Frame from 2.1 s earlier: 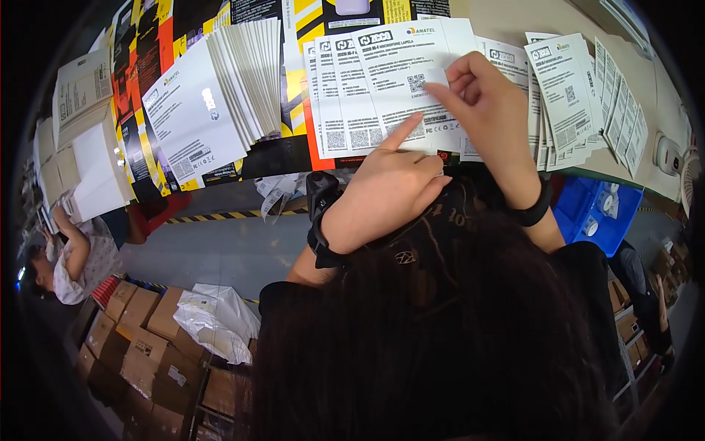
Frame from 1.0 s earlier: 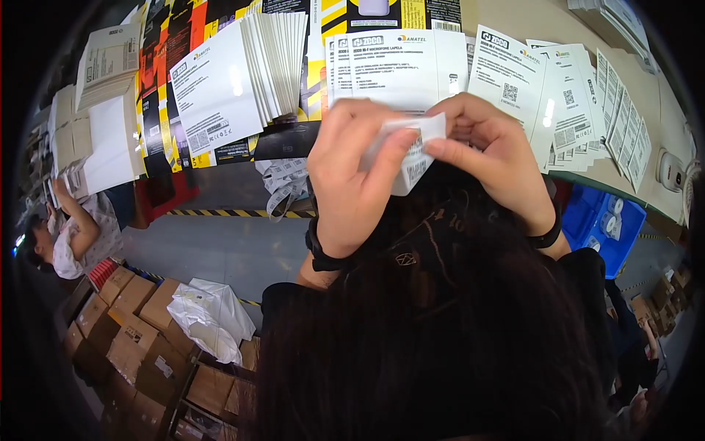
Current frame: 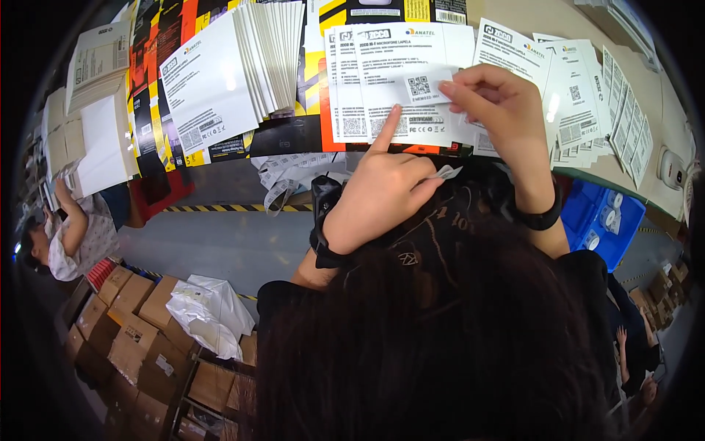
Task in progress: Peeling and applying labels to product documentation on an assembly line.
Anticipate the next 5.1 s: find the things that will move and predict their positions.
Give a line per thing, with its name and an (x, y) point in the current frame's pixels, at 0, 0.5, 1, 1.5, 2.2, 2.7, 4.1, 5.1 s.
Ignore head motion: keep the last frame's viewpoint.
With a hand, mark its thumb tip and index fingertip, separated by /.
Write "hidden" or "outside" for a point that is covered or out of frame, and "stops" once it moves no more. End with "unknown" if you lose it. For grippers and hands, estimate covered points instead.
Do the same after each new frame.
strip of QR code labels: (446, 173) (433, 159) (429, 158) (429, 158) (438, 165) (408, 214) (441, 213) (401, 198)
white printed card: (413, 82) (413, 82) (413, 82) (413, 82) (413, 82) (423, 77) (558, 173) hidden
small QR code sticker: (424, 88) (401, 77) (397, 74) (398, 75) (408, 76) hidden hidden hidden
small QR code sticker: hidden hidden hidden hidden hidden hidden (464, 184) (398, 101)
small QR code sticker: hidden hidden hidden hidden hidden hidden (577, 103) (438, 24)
left hand: (434, 180)/(424, 179) (423, 167)/(413, 167) (418, 165)/(407, 166) (421, 164)/(408, 166) (430, 170)/(417, 170) (401, 211)/(384, 214) (475, 202)/(451, 191) (406, 193)/(387, 188)
right hand: (446, 87)/(449, 88) (416, 77)/(422, 80) (412, 74)/(418, 77) (413, 77)/(419, 80) (426, 74)/(472, 83) (386, 181)/(369, 125) (549, 156)/(571, 106) (427, 99)/(450, 38)

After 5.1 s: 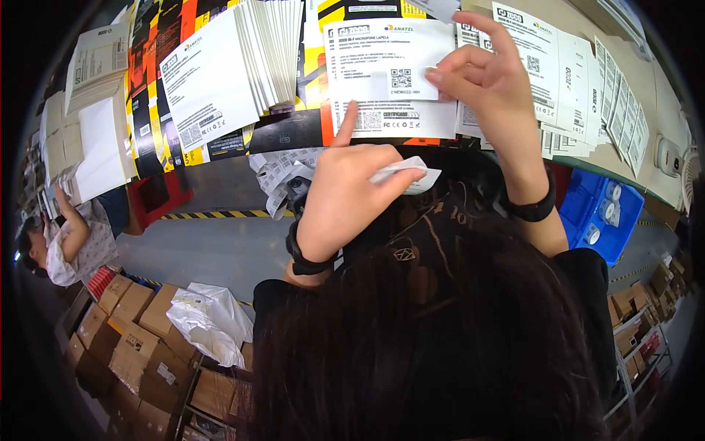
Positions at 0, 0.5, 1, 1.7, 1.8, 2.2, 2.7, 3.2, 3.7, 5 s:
strip of QR code labels: (412, 175) (389, 163) (391, 161) (376, 189) (377, 191) (390, 192) (384, 181) (381, 182) (378, 192) (419, 196)
white printed card: (397, 77) (397, 77) (397, 77) (417, 75) (439, 78) (405, 49) (405, 49) (405, 49) (405, 49) hidden
white printed card: hidden hidden hidden hidden hidden (318, 80) (318, 80) (318, 80) (318, 80) (415, 89)
small QR code sticker: (405, 80) (366, 76) (366, 76) hidden hidden hidden hidden hidden hidden hidden
small QR code sticker: (441, 9) (386, 7) (385, 11) (364, 43) (388, 32) (381, 84) (368, 90) (365, 91) (362, 97) hidden
left hand: (417, 170)/(397, 166) (392, 160)/(374, 163) (392, 161)/(375, 163) (376, 187)/(357, 189) (376, 189)/(355, 193) (385, 194)/(366, 194) (379, 184)/(362, 187) (377, 184)/(360, 186) (373, 193)/(356, 196) (413, 196)/(400, 195)
right hand: (434, 77)/(452, 22) (381, 71)/(395, 20) (379, 76)/(390, 24) (389, 146)/(369, 79) (409, 138)/(393, 72) (402, 90)/(406, 84) (383, 91)/(390, 94) (374, 92)/(389, 95) (383, 88)/(403, 82) (457, 179)/(453, 128)

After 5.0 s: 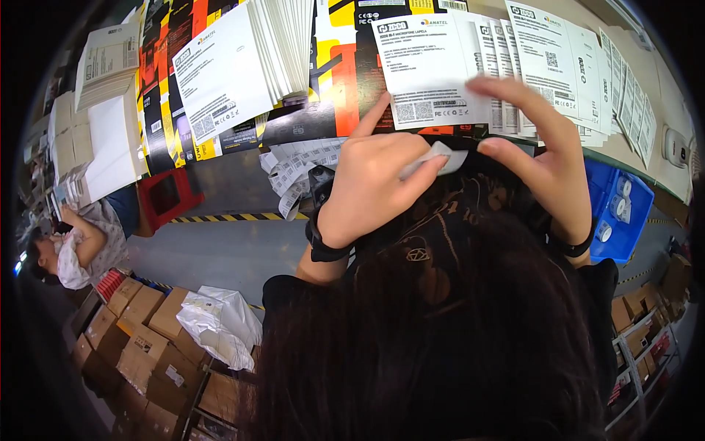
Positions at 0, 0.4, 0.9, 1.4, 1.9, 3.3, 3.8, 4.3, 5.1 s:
strip of QR code labels: (441, 160) (444, 126) (454, 120) (440, 115) (449, 116) hidden hidden hidden hidden
stack of white cards with QR labels: (608, 90) (608, 90) (608, 90) (608, 90) (608, 90) (612, 85) (606, 69) (616, 62) (604, 78)
white printed card: (427, 71) (427, 58) (427, 58) (427, 58) (427, 58) (646, 64) hidden hidden hidden
small QR code sticker: hidden (445, 112) (444, 41) (423, 44) (426, 43) hidden hidden hidden hidden
left hand: (435, 160)/(421, 159) (445, 99)/(431, 81) (456, 125)/(440, 121) (445, 119)/(431, 110) (449, 122)/(437, 112) unknown
right hand: (480, 137)/(471, 85) (477, 111)/(475, 100) (464, 29)/(464, 27) (435, 33)/(440, 33) (443, 31)/(461, 13) unknown

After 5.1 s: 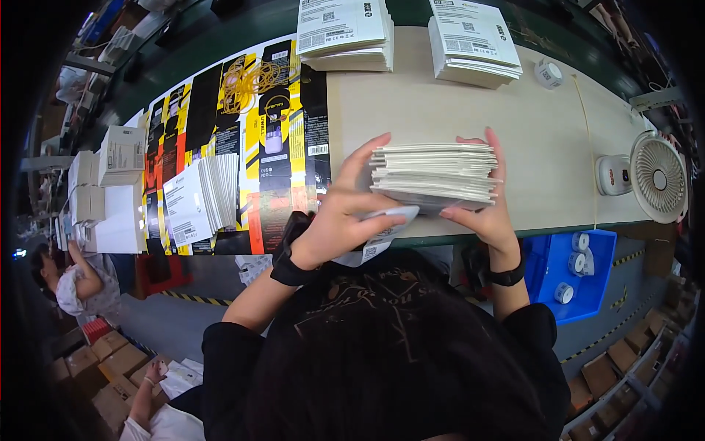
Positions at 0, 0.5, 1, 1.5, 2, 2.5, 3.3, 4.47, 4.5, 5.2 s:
strip of QR code labels: (377, 237) (377, 233) (412, 240) (412, 242) (418, 254) (401, 253) (543, 232) (142, 298) (140, 301) (142, 293)
stack of white cards with QR labels: (432, 174) (422, 184) (424, 186) (435, 184) (434, 172) (423, 166) (473, 151) (551, 133) stops
stack of white printed cards: (199, 198) (199, 198) (199, 198) (199, 198) (199, 198) (199, 198) (199, 198) (199, 198) (199, 198) (179, 219)
left hand: (402, 225)/(404, 213) (383, 239)/(387, 223) (395, 236)/(388, 230) (426, 247)/(426, 239) (419, 237)/(437, 236) (403, 245)/(413, 240) (547, 212)/(547, 206) (120, 272)/(122, 262) (114, 275)/(115, 266) (128, 270)/(131, 264)
right hand: (438, 215)/(485, 129) (417, 212)/(445, 158) (422, 209)/(443, 165) (441, 207)/(475, 150) (440, 223)/(479, 146) (426, 223)/(465, 158) (602, 177)/(599, 125) (264, 260)/(272, 170) (216, 269)/(222, 204) (123, 255)/(136, 251)

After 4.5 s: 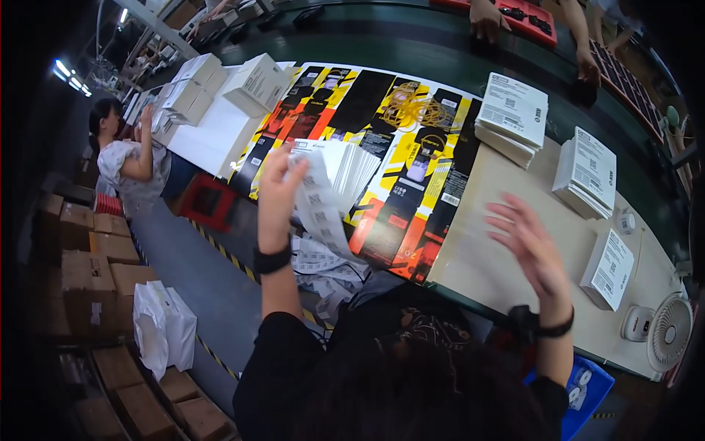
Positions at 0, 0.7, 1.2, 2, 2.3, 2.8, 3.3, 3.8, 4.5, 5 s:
strip of QR code labels: (316, 204) (274, 200) (314, 215) (474, 280) (480, 255) (496, 244) (507, 236) (525, 235) (544, 220) (541, 226)
stack of white printed cards: (342, 172) (316, 167) (334, 166) (495, 245) (519, 240) (519, 230) (529, 229) (547, 212) stops
left hand: (309, 162)/(312, 156) (278, 171)/(281, 168) (309, 205)/(304, 197) (477, 284)/(476, 277) (481, 259)/(482, 254) (498, 244)/(503, 234) (508, 233)/(514, 226) (532, 222)/(536, 214) (547, 217)/(543, 214) (545, 219)/(542, 216)
right hand: (526, 227)/(514, 197) (299, 155)/(306, 162) (326, 193)/(348, 153) (501, 269)/(517, 247) (537, 245)/(542, 242) (534, 236)/(548, 242) (547, 246)/(558, 249) (534, 238)/(536, 233) (559, 222)/(570, 206) (552, 223)/(573, 208)

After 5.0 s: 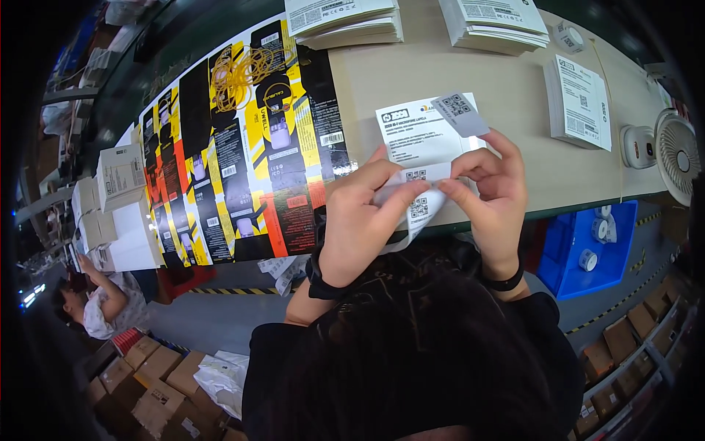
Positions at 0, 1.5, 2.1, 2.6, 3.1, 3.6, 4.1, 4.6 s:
strip of QR code labels: (416, 207) (415, 228) (435, 235) (430, 239) (398, 221) (300, 239) (376, 240) (428, 246)
stack of white printed cards: (427, 135) (427, 135) (425, 158) (425, 161) (405, 162) (295, 193) (346, 182) (369, 166)
small QR code sticker: (459, 114) (444, 114) (506, 109) (484, 117) (464, 114) (324, 146) (465, 127) (483, 142)
small QR code sticker: (422, 176) (410, 156) (432, 162) (432, 164) (409, 169) (290, 210) (407, 175) (436, 170)
white printed card: hidden (409, 153) (435, 156) (433, 159) (410, 162) (294, 196) (409, 174) (438, 168)
left hand: (420, 186)/(413, 180) (413, 227)/(405, 226) (429, 238)/(420, 236) (424, 244)/(416, 240) (396, 216)/(386, 220) (294, 228)/(290, 235) (379, 240)/(368, 243) (421, 247)/(415, 243)
right hand: (440, 181)/(474, 122) (427, 146)/(454, 110) (472, 164)/(506, 127) (465, 167)/(489, 130) (433, 161)/(460, 126) (320, 222)/(327, 161) (437, 179)/(464, 138) (446, 196)/(476, 152)

